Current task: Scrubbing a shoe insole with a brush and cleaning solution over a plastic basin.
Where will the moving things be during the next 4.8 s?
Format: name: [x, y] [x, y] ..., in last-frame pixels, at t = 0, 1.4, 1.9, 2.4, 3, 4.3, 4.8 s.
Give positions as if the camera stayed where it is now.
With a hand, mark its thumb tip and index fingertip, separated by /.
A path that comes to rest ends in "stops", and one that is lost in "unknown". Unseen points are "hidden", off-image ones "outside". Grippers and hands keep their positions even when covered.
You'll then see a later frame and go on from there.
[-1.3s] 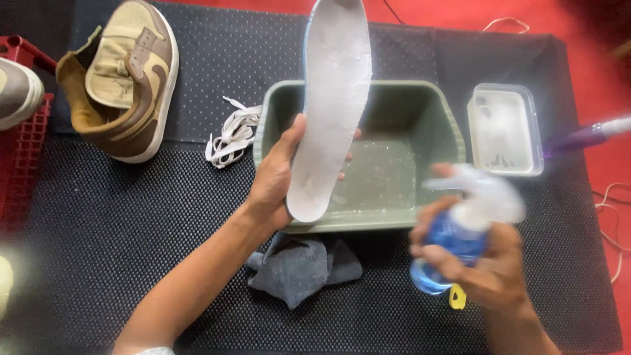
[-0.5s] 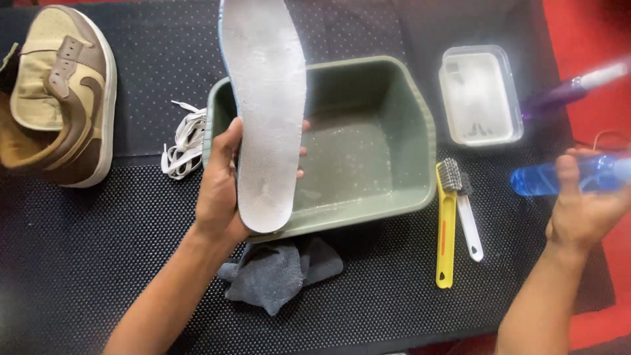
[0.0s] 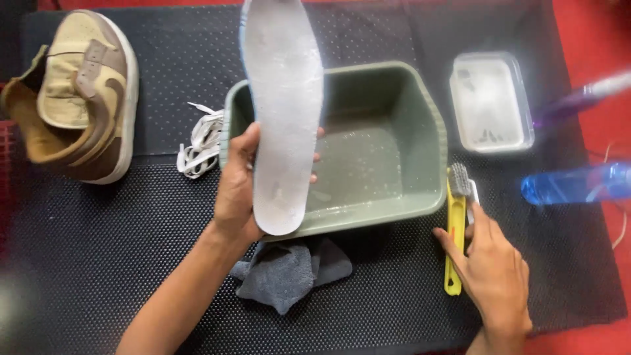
white insole with blue edge: [286, 113] [277, 99] [273, 104] [263, 104] [264, 105] [277, 105] [279, 110]
yellow scrub brush: [456, 229] [314, 186] [315, 197] [310, 204] [321, 200] [523, 109] [442, 143]
left hand: [256, 125]/[301, 112] [244, 122]/[298, 115] [235, 120]/[295, 111] [224, 121]/[286, 108] [226, 118]/[292, 104] [239, 119]/[298, 108] [241, 119]/[299, 110]
right hand: [440, 237]/[468, 206] [333, 216]/[313, 175] [338, 230]/[313, 190] [336, 233]/[307, 194] [347, 225]/[319, 190] [518, 125]/[526, 102] unknown

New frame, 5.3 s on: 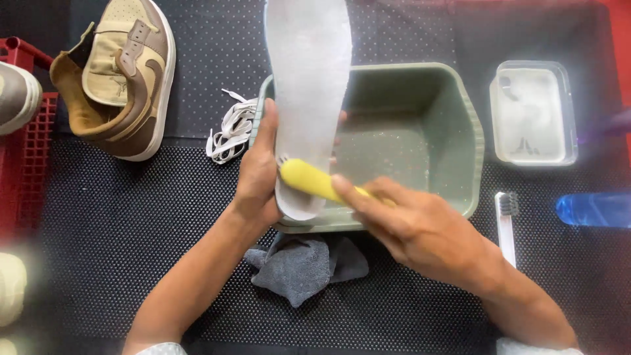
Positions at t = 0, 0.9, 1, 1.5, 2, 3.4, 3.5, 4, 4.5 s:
white insole with blue edge: [309, 95] [308, 98] [307, 98] [295, 94] [305, 98] [289, 96] [290, 92] [288, 93] [304, 97]
yellow scrub brush: [343, 191] [341, 208] [354, 216] [369, 206] [374, 158] [364, 202] [378, 183] [376, 187] [371, 185]
left hand: [272, 104]/[333, 101] [271, 104]/[333, 101] [268, 103]/[330, 99] [259, 100]/[323, 91] [267, 106]/[320, 90] [254, 105]/[304, 93] [254, 104]/[304, 88] [251, 106]/[302, 85] [268, 109]/[315, 88]
right hand: [369, 214]/[342, 177] [365, 236]/[337, 197] [377, 241]/[345, 201] [392, 235]/[357, 200] [392, 198]/[375, 156] [380, 240]/[362, 187] [391, 229]/[376, 179] [389, 231]/[373, 181] [389, 225]/[372, 177]

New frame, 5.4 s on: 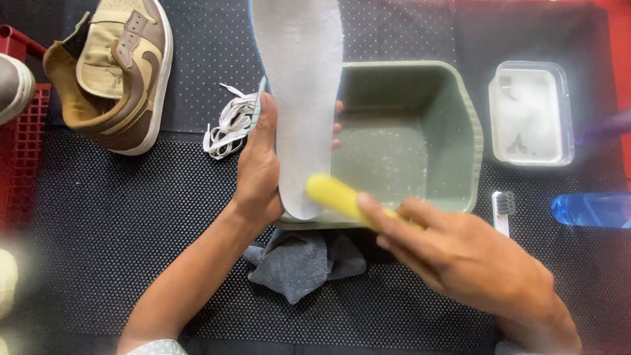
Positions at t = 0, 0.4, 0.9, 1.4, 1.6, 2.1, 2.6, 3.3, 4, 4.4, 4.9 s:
white insole with blue edge: [304, 93] [331, 103] [335, 106] [336, 106] [342, 111] [346, 112] [344, 111] [338, 108] [313, 101] [288, 93] [287, 94]
yellow scrub brush: [365, 209] [356, 183] [353, 180] [354, 187] [387, 145] [400, 137] [401, 136] [382, 150] [346, 203] [340, 219] [346, 207]
left hand: [266, 99]/[323, 87] [293, 111]/[338, 105] [298, 111]/[336, 113] [299, 110]/[340, 115] [301, 111]/[345, 119] [309, 115]/[353, 125] [305, 113]/[349, 124] [298, 113]/[341, 120] [271, 100]/[331, 95] [242, 96]/[315, 79] [244, 96]/[314, 80]
right hand: [386, 244]/[362, 199] [371, 221]/[356, 172] [369, 215]/[358, 167] [373, 224]/[359, 172] [389, 189]/[392, 140] [400, 179]/[406, 131] [399, 180]/[405, 127] [389, 189]/[388, 141] [364, 243]/[343, 193] [368, 258]/[339, 211] [367, 246]/[340, 200]

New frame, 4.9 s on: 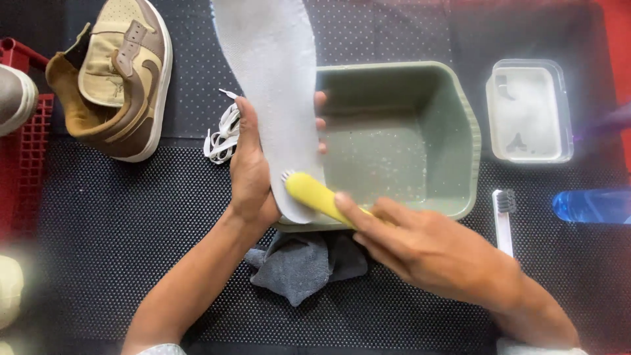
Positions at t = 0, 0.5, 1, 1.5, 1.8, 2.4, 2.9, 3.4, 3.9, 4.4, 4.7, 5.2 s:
white insole with blue edge: [282, 99] [303, 103] [308, 100] [305, 92] [304, 88] stops
yellow scrub brush: [343, 208] [573, 109] [555, 129] [416, 160] [338, 188] [348, 198] [352, 199] [356, 201] [360, 211] [360, 206] [340, 194] [346, 203]
left hand: [239, 102]/[309, 84] [269, 110]/[317, 89] [278, 108]/[320, 90] [275, 103]/[319, 83] [269, 100]/[323, 88] [271, 99]/[324, 88] [272, 99]/[323, 87] [275, 101]/[325, 91] [271, 100]/[325, 89] [262, 99]/[321, 87] stops
right hand: [365, 246]/[337, 202] [559, 130]/[585, 94] [547, 133]/[563, 148] [449, 187]/[431, 150] [358, 211]/[332, 182] [369, 220]/[340, 190] [373, 222]/[341, 192] [377, 225]/[344, 197] [379, 236]/[344, 207] [383, 230]/[349, 199] [366, 215]/[338, 184] [374, 223]/[344, 197]

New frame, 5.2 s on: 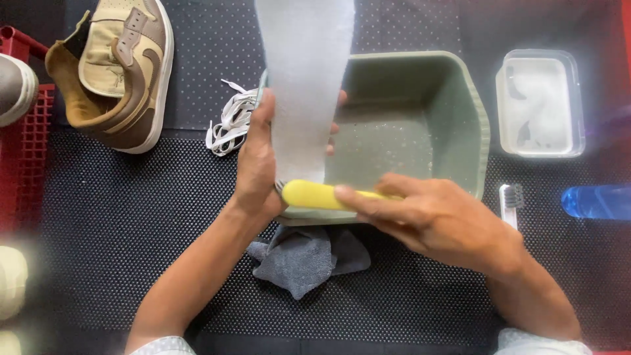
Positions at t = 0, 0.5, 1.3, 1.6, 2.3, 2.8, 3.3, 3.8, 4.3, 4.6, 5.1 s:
white insole with blue edge: [305, 79] [295, 79] [309, 83] [307, 84] [327, 89] [322, 88] [323, 88] [331, 91] [324, 90] [303, 84] [324, 93]
yellow scrub brush: [348, 199] [357, 195] [371, 166] [398, 183] [386, 166] [380, 157] [400, 146] [372, 153] [345, 163] [355, 179] [359, 172]
left hand: [265, 92]/[324, 81] [259, 88]/[320, 78] [270, 91]/[328, 82] [269, 93]/[321, 79] [289, 100]/[336, 92] [287, 98]/[333, 83] [289, 100]/[330, 92] [292, 102]/[340, 94] [284, 99]/[335, 88] [270, 92]/[327, 82] [288, 98]/[342, 92]
right hand: [376, 220]/[346, 193] [382, 218]/[346, 192] [397, 190]/[371, 162] [422, 210]/[386, 174] [402, 194]/[380, 162] [394, 183]/[379, 149] [405, 180]/[396, 141] [386, 191]/[372, 148] [367, 195]/[347, 159] [378, 211]/[356, 173] [383, 205]/[361, 168]

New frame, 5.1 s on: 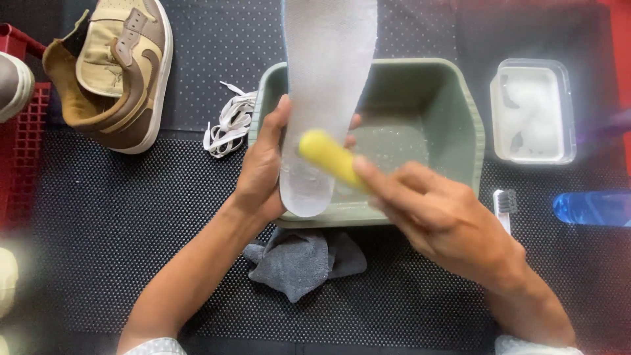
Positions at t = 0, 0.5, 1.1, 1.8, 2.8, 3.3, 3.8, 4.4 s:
white insole with blue edge: [323, 96] [322, 93] [327, 98] [312, 92] [300, 88] [305, 88] [303, 89] [297, 86]
yellow scrub brush: [358, 174] [365, 181] [361, 173] [344, 198] [349, 209] [352, 208] [363, 189] [371, 202]
left hand: [288, 99]/[341, 95] [287, 99]/[337, 93] [294, 101]/[346, 100] [281, 97]/[333, 94] [269, 91]/[324, 85] [269, 91]/[324, 85] [266, 93]/[315, 82] [263, 90]/[317, 78]
right hand: [380, 207]/[359, 170] [388, 212]/[362, 176] [383, 208]/[360, 169] [367, 230]/[340, 191] [376, 241]/[342, 204] [379, 237]/[343, 203] [388, 222]/[356, 183] [396, 231]/[365, 192]

